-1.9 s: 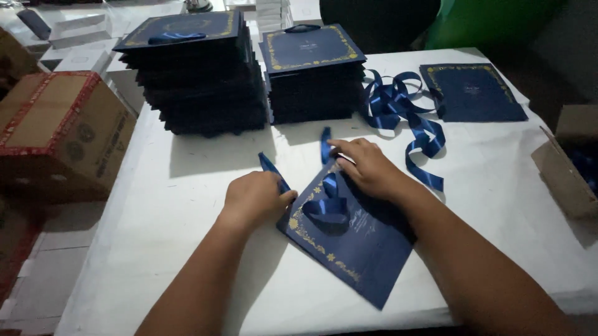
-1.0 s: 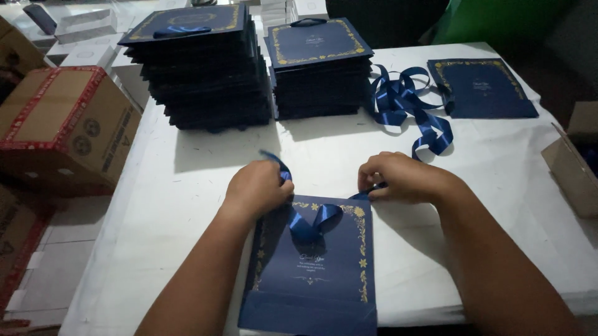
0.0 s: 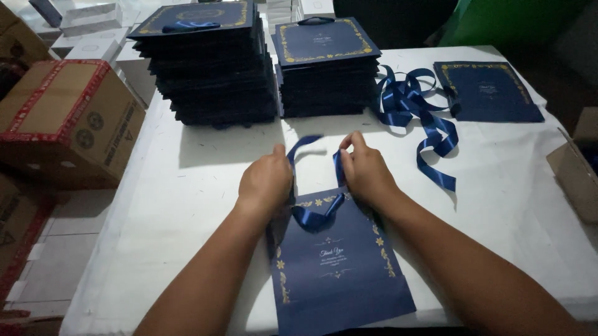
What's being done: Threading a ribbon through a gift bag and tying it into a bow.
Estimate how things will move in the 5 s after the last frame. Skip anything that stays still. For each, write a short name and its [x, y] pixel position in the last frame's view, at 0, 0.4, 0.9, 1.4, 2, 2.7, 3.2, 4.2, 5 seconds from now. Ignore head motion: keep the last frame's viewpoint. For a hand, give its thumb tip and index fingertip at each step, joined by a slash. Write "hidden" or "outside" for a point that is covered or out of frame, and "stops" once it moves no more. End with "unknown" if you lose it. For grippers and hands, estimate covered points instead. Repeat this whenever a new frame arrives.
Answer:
blue satin ribbon: [316, 217] [321, 207] [318, 197] [321, 193] [322, 198] [319, 193] [318, 189] [319, 189] [317, 205]
left hand: [283, 165]/[278, 164] [316, 192]/[313, 178] [316, 203]/[306, 195] [307, 199]/[299, 198] [304, 203]/[314, 196] [308, 207]/[307, 197] [301, 199]/[308, 186] [310, 187]/[308, 199] [289, 182]/[280, 184]
right hand: [343, 153]/[342, 149] [342, 168]/[344, 166] [339, 195]/[333, 194] [333, 200]/[326, 183] [343, 196]/[326, 182] [334, 191]/[327, 180] [338, 189]/[329, 185] [332, 190]/[323, 186] [328, 172]/[330, 168]

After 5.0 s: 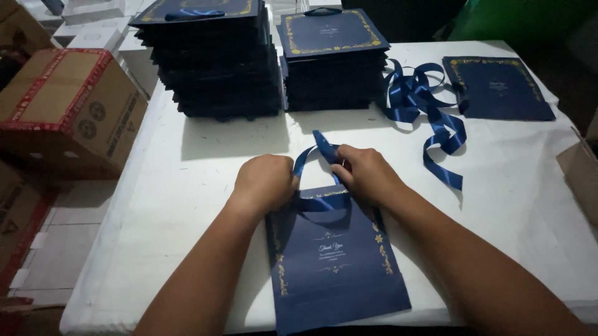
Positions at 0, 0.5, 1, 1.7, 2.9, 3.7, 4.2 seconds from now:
blue satin ribbon: [321, 201] [319, 197] [318, 196] [314, 193] [322, 193] [313, 191] [304, 154]
left hand: [294, 177]/[285, 179] [292, 159]/[281, 160] [298, 142]/[295, 134] [283, 130]/[285, 126] [325, 181]/[333, 180] [284, 118]/[289, 118] [304, 117]/[308, 115]
right hand: [333, 167]/[335, 164] [329, 160]/[339, 159] [338, 151]/[340, 153] [329, 131]/[333, 133] [346, 129]/[350, 127] [315, 128]/[312, 128] [311, 130]/[310, 129]

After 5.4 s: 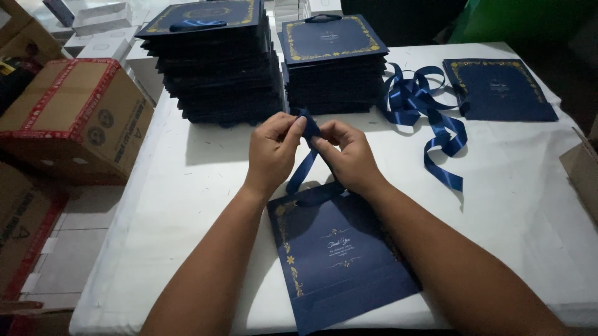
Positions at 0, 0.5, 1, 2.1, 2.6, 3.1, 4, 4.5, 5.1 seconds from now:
navy gift bag with gold border: [342, 250] [339, 251] [339, 250] [330, 232] [325, 220] [321, 231] [324, 231] [326, 227] [330, 224]
blue satin ribbon: [308, 161] [313, 164] [307, 162] [300, 161] [308, 147] [303, 154] [300, 156] [310, 155] [312, 155]
left hand: [300, 116]/[310, 123] [314, 148]/[318, 133] [313, 136]/[316, 130] [288, 110]/[289, 113] [303, 147]/[288, 107] [291, 152]/[281, 108] [302, 145]/[286, 74] [313, 143]/[299, 77] [307, 125]/[287, 98]
right hand: [312, 140]/[308, 138] [310, 149]/[310, 145] [309, 152]/[309, 148] [301, 150]/[310, 152] [310, 147]/[304, 137] [299, 159]/[301, 161] [310, 150]/[310, 153] [312, 143]/[317, 121] [324, 136]/[327, 131]

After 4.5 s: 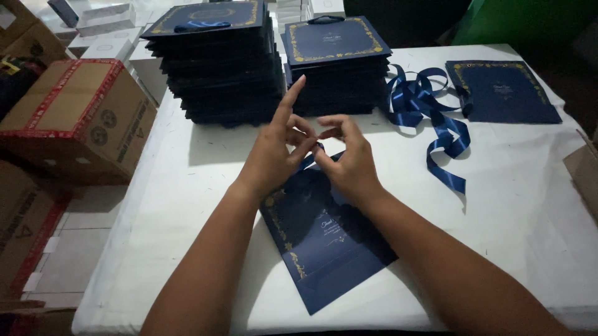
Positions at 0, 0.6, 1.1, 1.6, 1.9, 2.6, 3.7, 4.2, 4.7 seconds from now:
blue satin ribbon: [312, 157] [314, 157] [318, 154] [315, 153] [317, 149] stops
left hand: [315, 145]/[302, 80] [309, 127]/[290, 100] [321, 140]/[322, 131] [312, 127]/[314, 125] [312, 123]/[314, 124] [323, 144]/[328, 137] [324, 143]/[331, 140] [328, 140]/[330, 136] [328, 144]/[327, 151]
right hand: [314, 145]/[319, 123] [326, 138]/[329, 133] [330, 142]/[334, 126] [325, 139]/[332, 123] [323, 136]/[321, 131] [320, 138]/[323, 135] [333, 122]/[331, 128] [330, 125]/[332, 132] [330, 128]/[328, 132]

